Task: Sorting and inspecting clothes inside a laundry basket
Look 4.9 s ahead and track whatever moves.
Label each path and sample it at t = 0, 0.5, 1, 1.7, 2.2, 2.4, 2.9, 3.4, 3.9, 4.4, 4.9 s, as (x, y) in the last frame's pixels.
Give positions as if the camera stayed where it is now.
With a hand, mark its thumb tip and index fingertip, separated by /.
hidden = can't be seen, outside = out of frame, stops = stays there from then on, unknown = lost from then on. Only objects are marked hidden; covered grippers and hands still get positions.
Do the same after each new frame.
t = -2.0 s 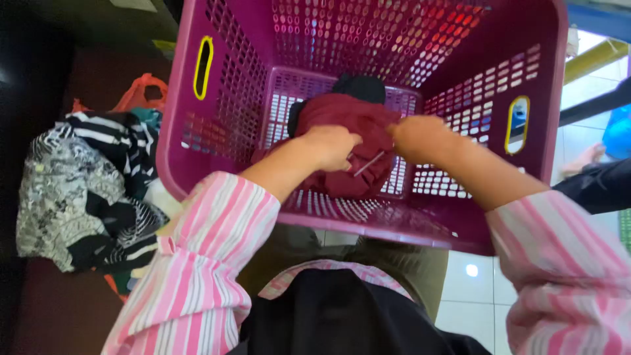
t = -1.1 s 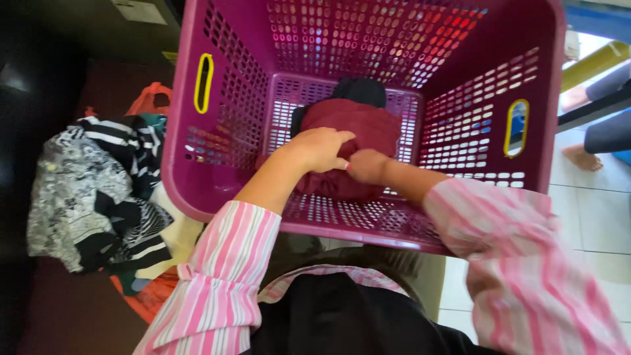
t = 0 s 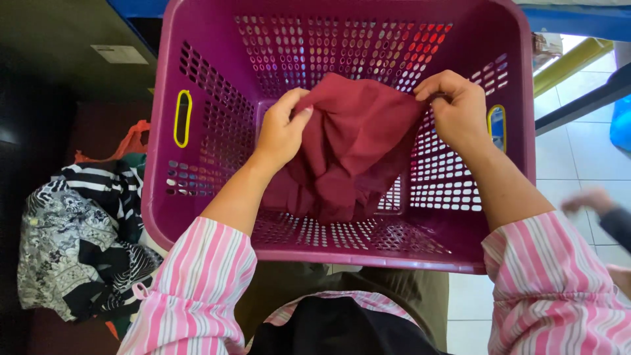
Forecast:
maroon garment: (345, 146) (342, 171) (340, 158) (356, 164) (354, 170) (354, 166) (351, 168) (354, 165) (342, 173) (347, 174) (336, 183)
left hand: (313, 108)/(315, 93) (341, 140)/(356, 128) (309, 108)/(305, 84) (354, 141)/(355, 130) (360, 156)/(349, 135) (344, 134)/(344, 126) (343, 135)/(357, 132) (346, 164)/(337, 154) (339, 142)/(344, 143) (334, 155)/(337, 141) (345, 144)/(354, 139)
right hand: (436, 98)/(415, 94) (375, 141)/(367, 93) (384, 119)/(375, 118) (384, 126)/(376, 119) (383, 124)/(372, 120) (385, 120)/(377, 120) (381, 125)/(389, 79) (395, 106)/(398, 106) (381, 135)/(379, 79) (386, 120)/(386, 122) (353, 159)/(346, 112)

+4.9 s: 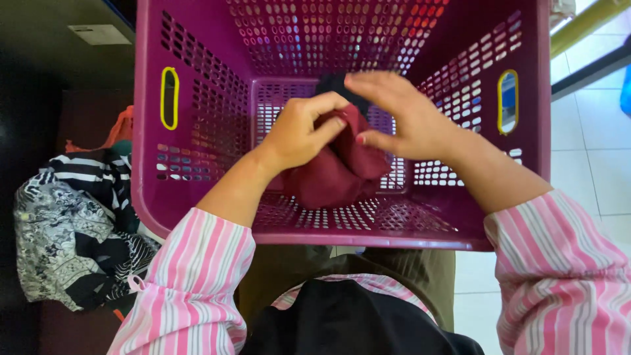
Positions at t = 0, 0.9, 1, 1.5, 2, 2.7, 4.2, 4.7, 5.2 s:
maroon garment: (337, 164) (339, 159) (338, 160) (342, 157) (346, 155) (336, 160) (346, 150) (363, 134) (346, 156)
left hand: (346, 122)/(355, 116) (350, 137)/(336, 135) (353, 144)/(335, 143) (352, 152)/(354, 136) (340, 143)/(341, 135) (352, 137)/(356, 131) (338, 120)/(340, 116) (325, 146)/(324, 121) (339, 150)/(339, 123)
right hand: (355, 137)/(345, 86) (364, 151)/(356, 100) (361, 150)/(352, 116) (390, 144)/(375, 130) (386, 118)/(381, 121) (367, 138)/(358, 132) (388, 110)/(373, 75) (443, 54)/(438, 47) (367, 150)/(350, 92)

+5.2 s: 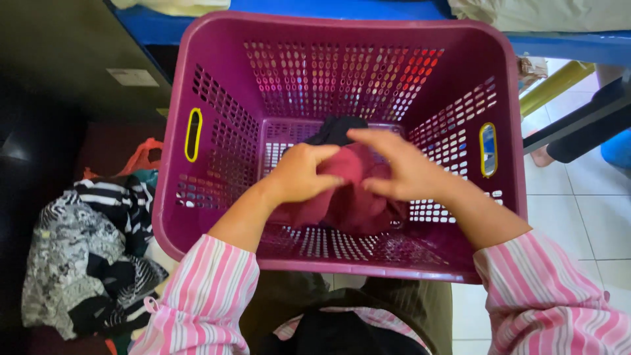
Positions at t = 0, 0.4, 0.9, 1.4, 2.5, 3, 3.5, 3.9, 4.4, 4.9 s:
maroon garment: (347, 190) (348, 192) (350, 193) (360, 181) (353, 172) (357, 195) (351, 186) (351, 192) (355, 187) (347, 188)
left hand: (341, 185)/(341, 161) (347, 188)/(351, 169) (340, 167)/(343, 160) (335, 183)/(331, 156) (331, 152)/(330, 146) (350, 188)/(355, 172) (324, 137)/(332, 136) (357, 178)/(362, 168) (332, 163)/(342, 147) (340, 158)/(339, 138)
right hand: (366, 185)/(352, 136) (371, 183)/(370, 175) (363, 181)/(353, 145) (423, 133)/(401, 126) (409, 128)/(394, 122) (354, 186)/(353, 184) (397, 147)/(383, 144) (357, 183)/(356, 180) (389, 159)/(383, 152) (372, 146)/(374, 121)

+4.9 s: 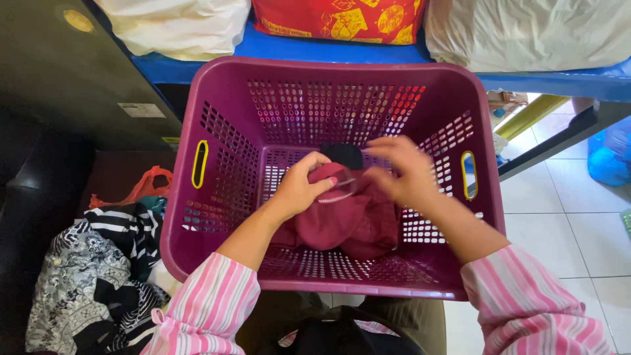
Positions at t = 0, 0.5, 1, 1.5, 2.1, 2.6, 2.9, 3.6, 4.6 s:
maroon garment: (343, 212) (356, 208) (343, 213) (350, 195) (359, 207) (343, 210) (360, 203) (343, 209) (341, 213)
left hand: (335, 184)/(335, 166) (332, 191)/(338, 181) (342, 215)/(346, 190) (326, 173)/(322, 178) (333, 202)/(332, 191) (348, 209)/(346, 193) (339, 212)/(342, 194) (339, 182)/(345, 174) (349, 205)/(352, 181)
right hand: (364, 174)/(365, 152) (392, 166)/(375, 156) (366, 201)/(342, 179) (418, 157)/(393, 135) (391, 161)/(383, 156) (346, 211)/(340, 158) (382, 158)/(375, 154) (365, 176)/(354, 168) (355, 194)/(348, 191)

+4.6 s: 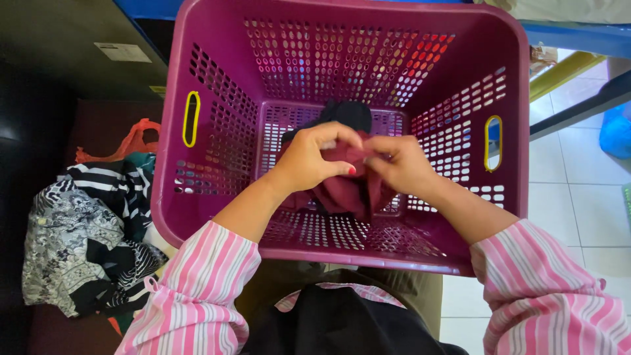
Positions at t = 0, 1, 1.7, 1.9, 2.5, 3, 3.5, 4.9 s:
maroon garment: (347, 179) (351, 173) (360, 153) (353, 162) (344, 160) (352, 152) (358, 175) (343, 165)
left hand: (357, 171)/(362, 145) (345, 150)/(362, 134) (330, 156)/(334, 149) (332, 137)/(341, 133) (326, 132)/(321, 85) (313, 121)/(308, 81) (368, 168)/(371, 111) (327, 122)/(337, 127)
right hand: (364, 159)/(356, 156) (385, 138)/(364, 132) (428, 91)/(428, 89) (401, 107)/(408, 74) (384, 147)/(379, 148) (423, 99)/(414, 108) (386, 120)/(371, 124) (372, 150)/(366, 140)

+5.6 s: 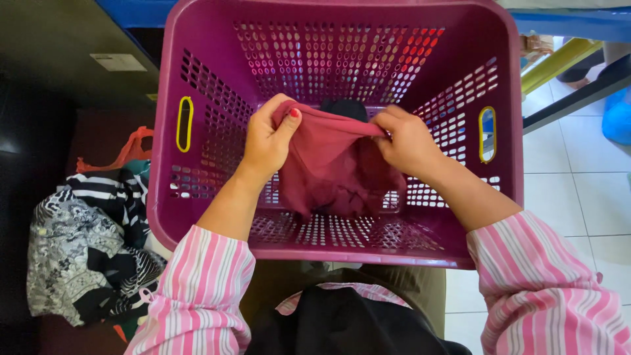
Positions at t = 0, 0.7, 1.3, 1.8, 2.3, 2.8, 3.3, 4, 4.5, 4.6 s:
maroon garment: (337, 161) (337, 164) (347, 178) (322, 153) (335, 150) (332, 162) (340, 157) (349, 154) (341, 158) (334, 174)
left hand: (299, 109)/(304, 114) (307, 130)/(315, 115) (355, 181)/(352, 118) (269, 97)/(280, 89) (321, 138)/(310, 94) (343, 145)/(331, 111) (320, 141)/(319, 97) (314, 166)/(328, 125) (319, 146)/(324, 129) (329, 155)/(338, 130)
right hand: (374, 138)/(373, 129) (371, 166)/(369, 154) (372, 137)/(372, 143) (369, 141)/(366, 140) (399, 107)/(395, 107) (355, 152)/(353, 144) (404, 98)/(403, 95) (409, 114)/(403, 97) (387, 151)/(381, 88) (360, 171)/(355, 98)

